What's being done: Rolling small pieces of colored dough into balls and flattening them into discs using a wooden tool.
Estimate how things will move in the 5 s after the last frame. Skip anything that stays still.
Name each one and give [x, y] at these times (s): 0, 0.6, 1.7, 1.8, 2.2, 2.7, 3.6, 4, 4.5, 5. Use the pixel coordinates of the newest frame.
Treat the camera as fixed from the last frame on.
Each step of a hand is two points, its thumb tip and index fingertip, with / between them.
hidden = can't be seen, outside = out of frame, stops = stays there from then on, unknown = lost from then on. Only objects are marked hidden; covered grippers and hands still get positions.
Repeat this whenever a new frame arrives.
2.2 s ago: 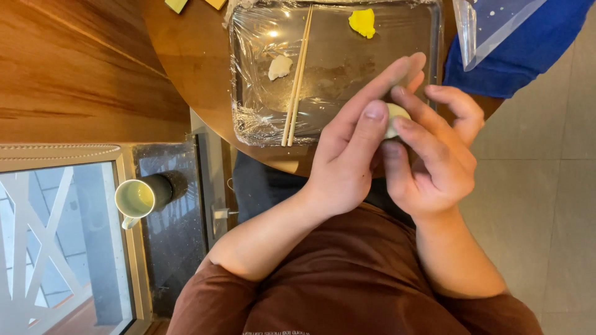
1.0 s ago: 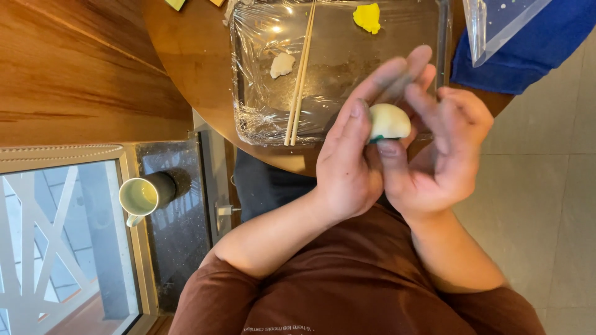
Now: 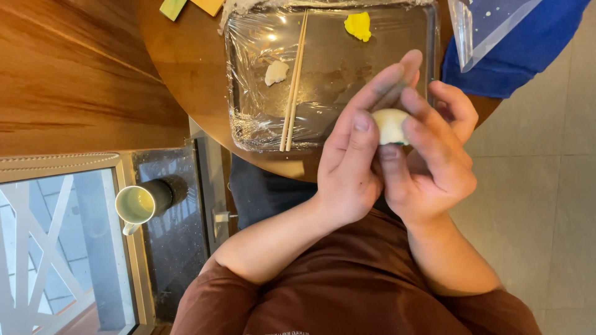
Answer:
white and blue dough ball: [390, 128] [390, 121] [396, 117] [395, 119] [389, 118] [387, 119] [393, 112] [395, 114] [383, 112] [388, 110]
left hand: [364, 117]/[399, 68] [378, 89]/[414, 78] [384, 105]/[417, 73] [382, 104]/[419, 78] [384, 104]/[417, 90] [363, 101]/[398, 75] [376, 103]/[400, 55] [373, 102]/[406, 69] [352, 98]/[371, 47] [359, 87]/[389, 59]
right hand: [390, 138]/[412, 111] [383, 122]/[383, 120] [399, 137]/[422, 109] [395, 131]/[404, 114] [392, 125]/[395, 118] [396, 134]/[413, 114] [382, 125]/[397, 105] [383, 133]/[389, 118] [370, 137]/[410, 100] [365, 123]/[394, 87]

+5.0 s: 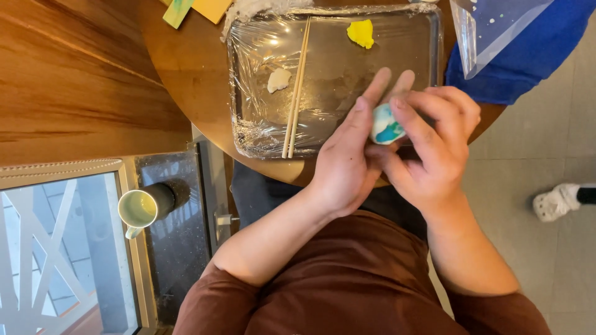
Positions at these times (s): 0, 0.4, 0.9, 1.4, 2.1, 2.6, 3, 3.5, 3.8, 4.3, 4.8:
white and blue dough ball: [387, 124] [385, 128] [381, 129] [379, 127] [376, 123] [376, 120] [370, 129] [364, 127] [365, 129] [365, 130] [372, 128]
left hand: [359, 102]/[389, 73] [366, 92]/[415, 92] [365, 91]/[408, 90] [355, 89]/[400, 94] [357, 95]/[393, 86] [356, 98]/[390, 63] [359, 93]/[395, 88] [358, 88]/[385, 97] [365, 92]/[389, 99] [358, 94]/[386, 96] [359, 99]/[390, 95]
right hand: [365, 136]/[393, 102] [372, 137]/[387, 109] [369, 140]/[389, 109] [370, 129]/[382, 118] [369, 130]/[378, 113] [370, 130]/[386, 111] [367, 123]/[366, 123] [370, 134]/[375, 121] [373, 131]/[375, 127] [380, 142]/[376, 129] [371, 136]/[383, 125]

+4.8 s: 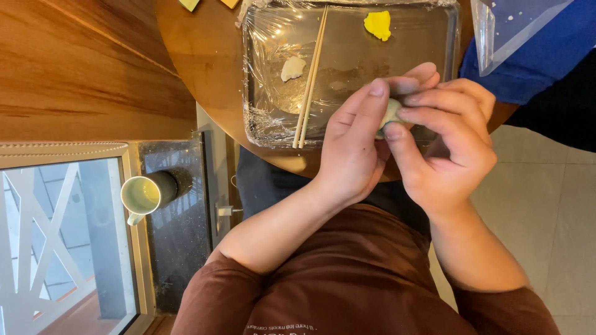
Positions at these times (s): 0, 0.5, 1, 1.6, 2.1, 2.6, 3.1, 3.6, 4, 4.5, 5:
white and blue dough ball: [390, 116] [383, 112] [381, 114] [377, 113] [379, 107] [387, 103] [393, 113] [388, 111] [381, 112] stops
left hand: [379, 86]/[411, 83] [367, 79]/[405, 74] [362, 80]/[409, 64] [359, 90]/[397, 65] [348, 71]/[407, 49] [367, 85]/[398, 62] [372, 85]/[409, 65] [373, 84]/[409, 69] [368, 82]/[403, 67] [370, 86]/[400, 67] [382, 86]/[406, 81]
right hand: [390, 123]/[401, 114] [383, 132]/[393, 106] [371, 129]/[385, 111] [384, 130]/[393, 100] [377, 126]/[395, 92] [392, 121]/[397, 99] [379, 126]/[399, 97] [379, 121]/[393, 98] [373, 121]/[383, 99] [385, 128]/[395, 106] [388, 126]/[384, 112]

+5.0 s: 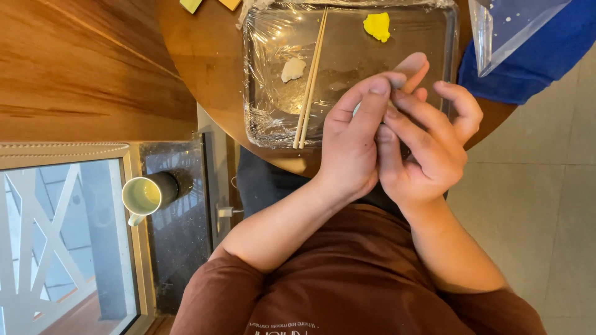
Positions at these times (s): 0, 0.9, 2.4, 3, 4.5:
white and blue dough ball: [384, 110] [387, 103] [394, 112] [395, 115] [392, 129]
left hand: [383, 85]/[408, 80] [372, 84]/[402, 54] [376, 101]/[401, 87] [372, 100]/[397, 62] [376, 86]/[418, 95]
right hand: [389, 125]/[385, 111] [386, 115]/[382, 108] [416, 124]/[422, 114] [403, 128]/[406, 109] [382, 153]/[392, 121]

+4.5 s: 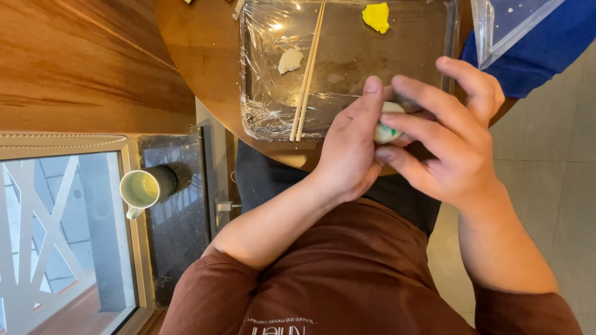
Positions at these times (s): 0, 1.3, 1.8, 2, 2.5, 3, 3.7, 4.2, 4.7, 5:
white and blue dough ball: [388, 123] [389, 125] [392, 135] [391, 134] [387, 132] [387, 129] [381, 136] [388, 141] stops
left hand: [372, 80]/[414, 89] [372, 104]/[414, 93] [375, 109]/[417, 86] [377, 109]/[420, 85] [374, 90]/[429, 89] [372, 91]/[418, 81] [366, 78]/[429, 61] [377, 90]/[421, 111] [362, 76]/[437, 88] [363, 74]/[429, 93]
right hand: [377, 147]/[388, 115] [395, 137]/[395, 134] [401, 140]/[443, 104] [401, 142]/[443, 107] [395, 134]/[398, 135] [385, 142]/[395, 139] [372, 152]/[394, 114] [362, 158]/[394, 114] [370, 151]/[395, 113] [373, 149]/[388, 110]

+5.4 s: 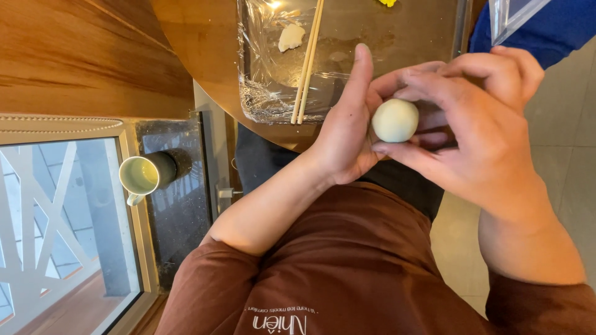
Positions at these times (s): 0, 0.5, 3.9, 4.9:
white and blue dough ball: [395, 120] [395, 121] [313, 68] [377, 79]
wooden tool with teal-stained end: hidden hidden [486, 123] [525, 166]
left hand: [366, 49]/[439, 67] [384, 49]/[433, 76] [281, 57]/[315, 34] [350, 83]/[384, 51]
right hand: [369, 137]/[409, 79] [362, 146]/[407, 73] [507, 146]/[513, 127] [458, 200]/[464, 166]

